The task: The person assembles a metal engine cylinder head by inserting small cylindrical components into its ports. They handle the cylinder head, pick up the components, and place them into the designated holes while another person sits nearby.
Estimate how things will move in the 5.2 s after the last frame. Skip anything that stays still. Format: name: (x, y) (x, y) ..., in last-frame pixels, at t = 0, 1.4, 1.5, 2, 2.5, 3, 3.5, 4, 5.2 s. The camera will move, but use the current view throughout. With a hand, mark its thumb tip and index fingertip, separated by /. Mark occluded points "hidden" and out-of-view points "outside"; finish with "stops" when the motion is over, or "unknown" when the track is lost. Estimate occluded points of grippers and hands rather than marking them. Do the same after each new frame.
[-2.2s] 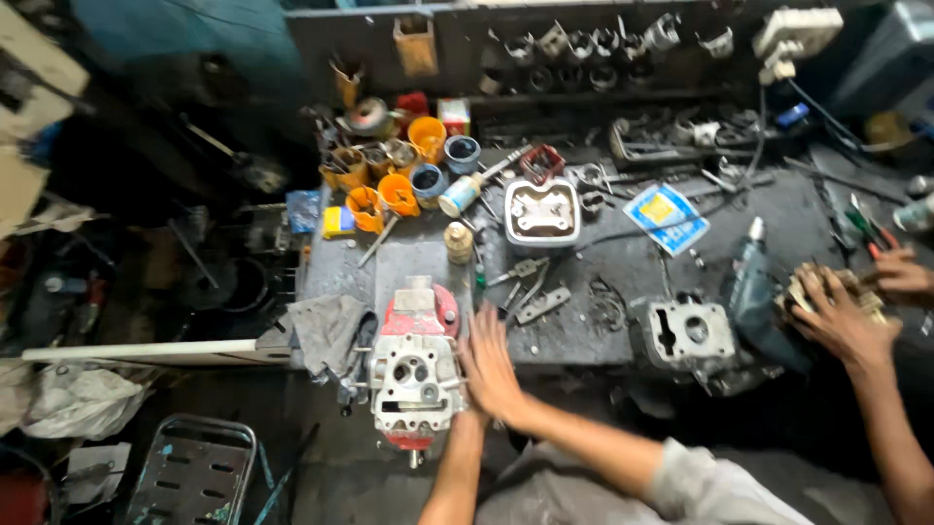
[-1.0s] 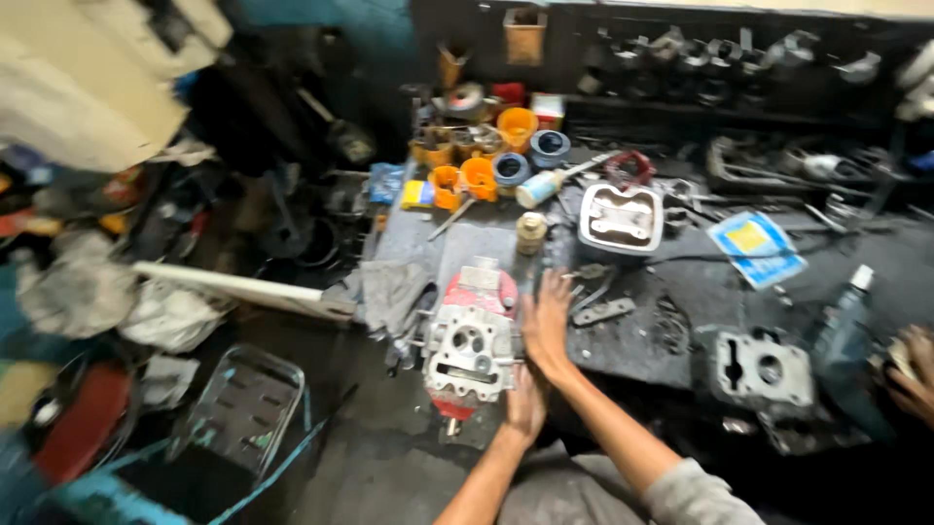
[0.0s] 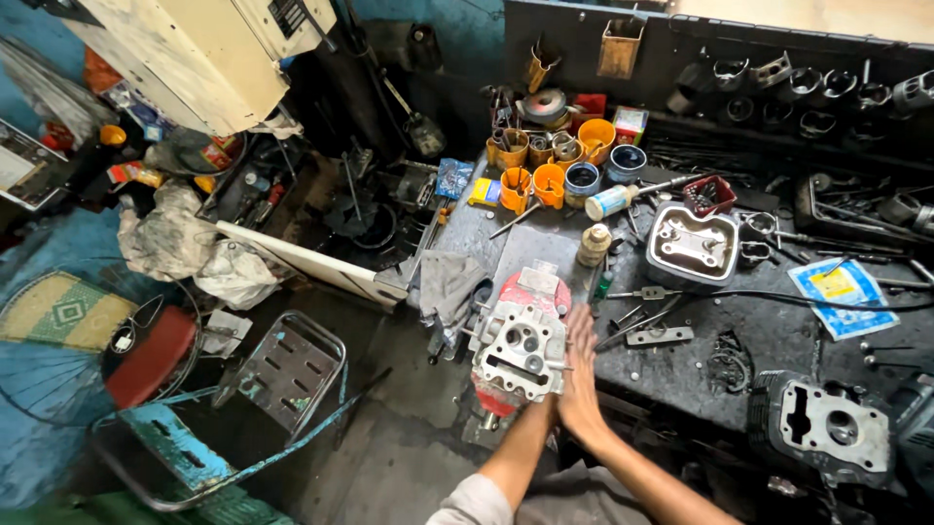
left hand: (571, 361)/(586, 334) (546, 341)/(578, 328) (546, 345)/(575, 334) (541, 342)/(562, 324) (543, 342)/(564, 319) (548, 341)/(566, 317) (543, 347)/(565, 327) (545, 349)/(569, 332) (550, 361)/(570, 343)

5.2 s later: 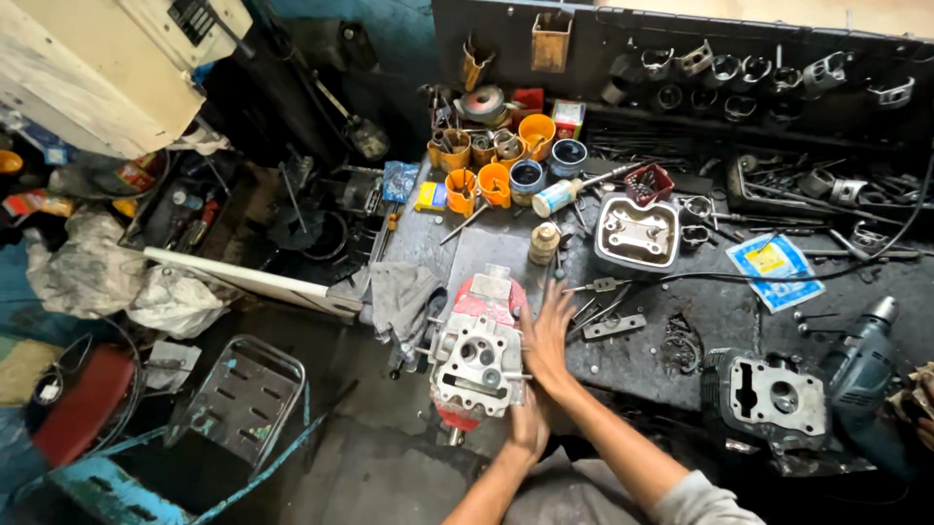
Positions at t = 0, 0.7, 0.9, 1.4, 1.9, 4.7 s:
left hand: (520, 363)/(538, 342) (516, 355)/(538, 334) (520, 370)/(540, 352) (526, 403)/(540, 389) (481, 446)/(496, 437) (312, 311)/(342, 301)
right hand: (525, 328)/(556, 298) (522, 333)/(544, 300) (525, 326)/(549, 293) (537, 337)/(549, 313) (542, 383)/(539, 387) unknown

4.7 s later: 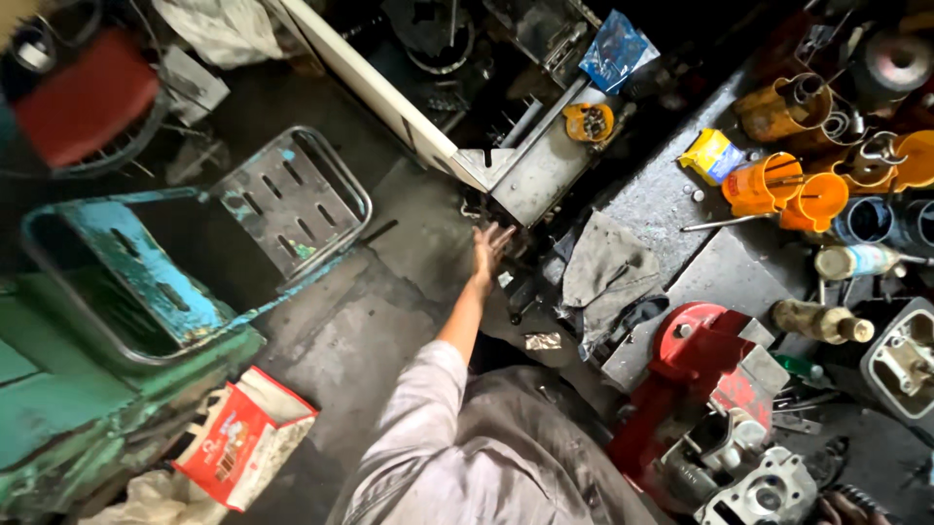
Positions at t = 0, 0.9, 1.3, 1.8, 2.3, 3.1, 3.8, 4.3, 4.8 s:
round-headed metal engine valve: outside outside (790, 500) (773, 470) (762, 462) (745, 451) outside stops
left hand: (473, 212)/(505, 207) outside outside outside outside outside outside outside outside/(750, 515)

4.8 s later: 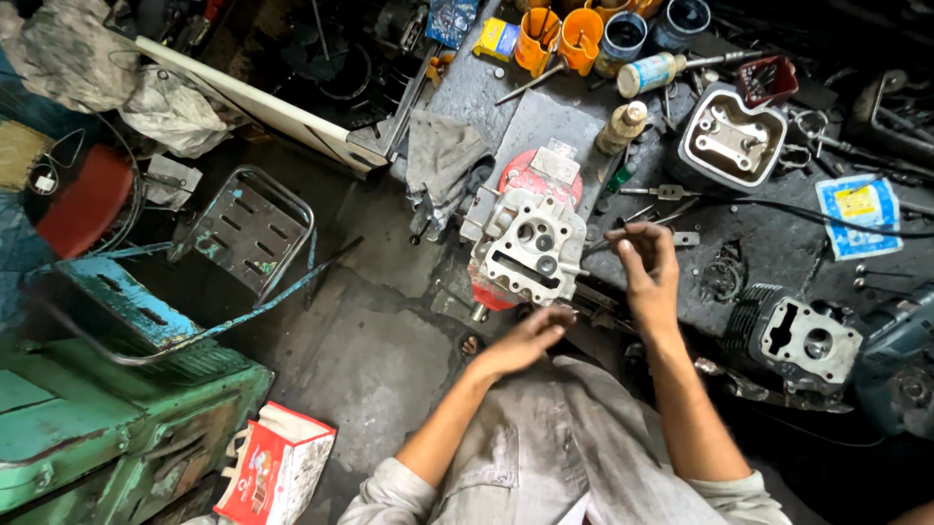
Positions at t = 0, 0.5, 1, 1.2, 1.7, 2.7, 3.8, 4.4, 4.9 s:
left hand: (560, 334)/(569, 315) (564, 365)/(576, 319) (629, 280)/(579, 195) (628, 278)/(577, 197) (630, 276)/(589, 200) (568, 302)/(556, 281) (557, 288)/(555, 270) (568, 240)/(586, 216) (560, 249)/(579, 229)
right hand: (623, 242)/(628, 229) (620, 253)/(619, 245) (608, 271)/(606, 264) (616, 274)/(612, 268) (609, 274)/(605, 269) (625, 257)/(624, 243) (574, 282)/(564, 250) (562, 243)/(585, 209) (570, 217)/(606, 184)

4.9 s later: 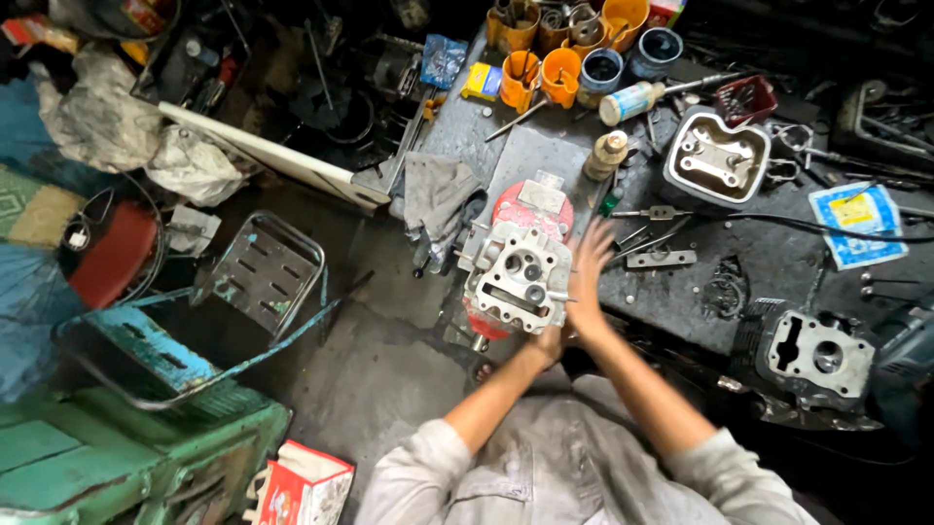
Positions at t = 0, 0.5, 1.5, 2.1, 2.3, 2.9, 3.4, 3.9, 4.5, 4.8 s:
right hand: (565, 253)/(599, 220) (568, 252)/(604, 224) (554, 264)/(587, 224) (566, 250)/(610, 219) (554, 269)/(591, 232) (560, 249)/(596, 216) (550, 256)/(585, 221) (557, 251)/(582, 220) (567, 236)/(596, 207) (561, 239)/(595, 209)

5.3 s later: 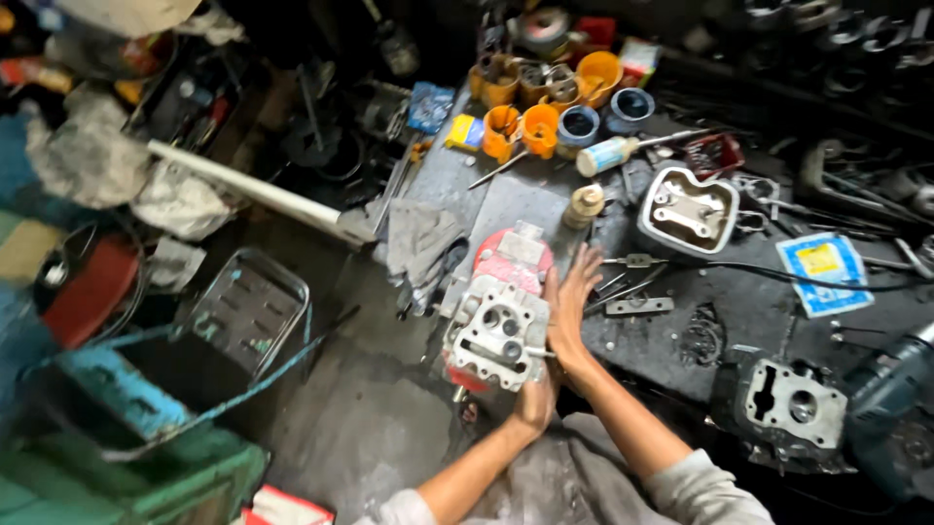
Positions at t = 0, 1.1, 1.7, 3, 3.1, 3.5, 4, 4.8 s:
round-headed metal engine valve: (511, 350) (503, 355) (507, 349) (500, 347) (502, 350) (501, 346) (481, 355) (488, 356)
left hand: (528, 333)/(545, 312) (526, 328)/(547, 300) (527, 324)/(548, 300) (544, 325)/(550, 293) (531, 320)/(550, 287) (529, 312)/(552, 283) (523, 322)/(545, 303) (524, 323)/(546, 292)
right hand: (544, 291)/(578, 263) (537, 306)/(561, 272) (548, 302)/(579, 268) (535, 309)/(560, 270) (537, 311)/(554, 271) (536, 312)/(550, 275) (535, 311)/(561, 279) (533, 316)/(554, 282)

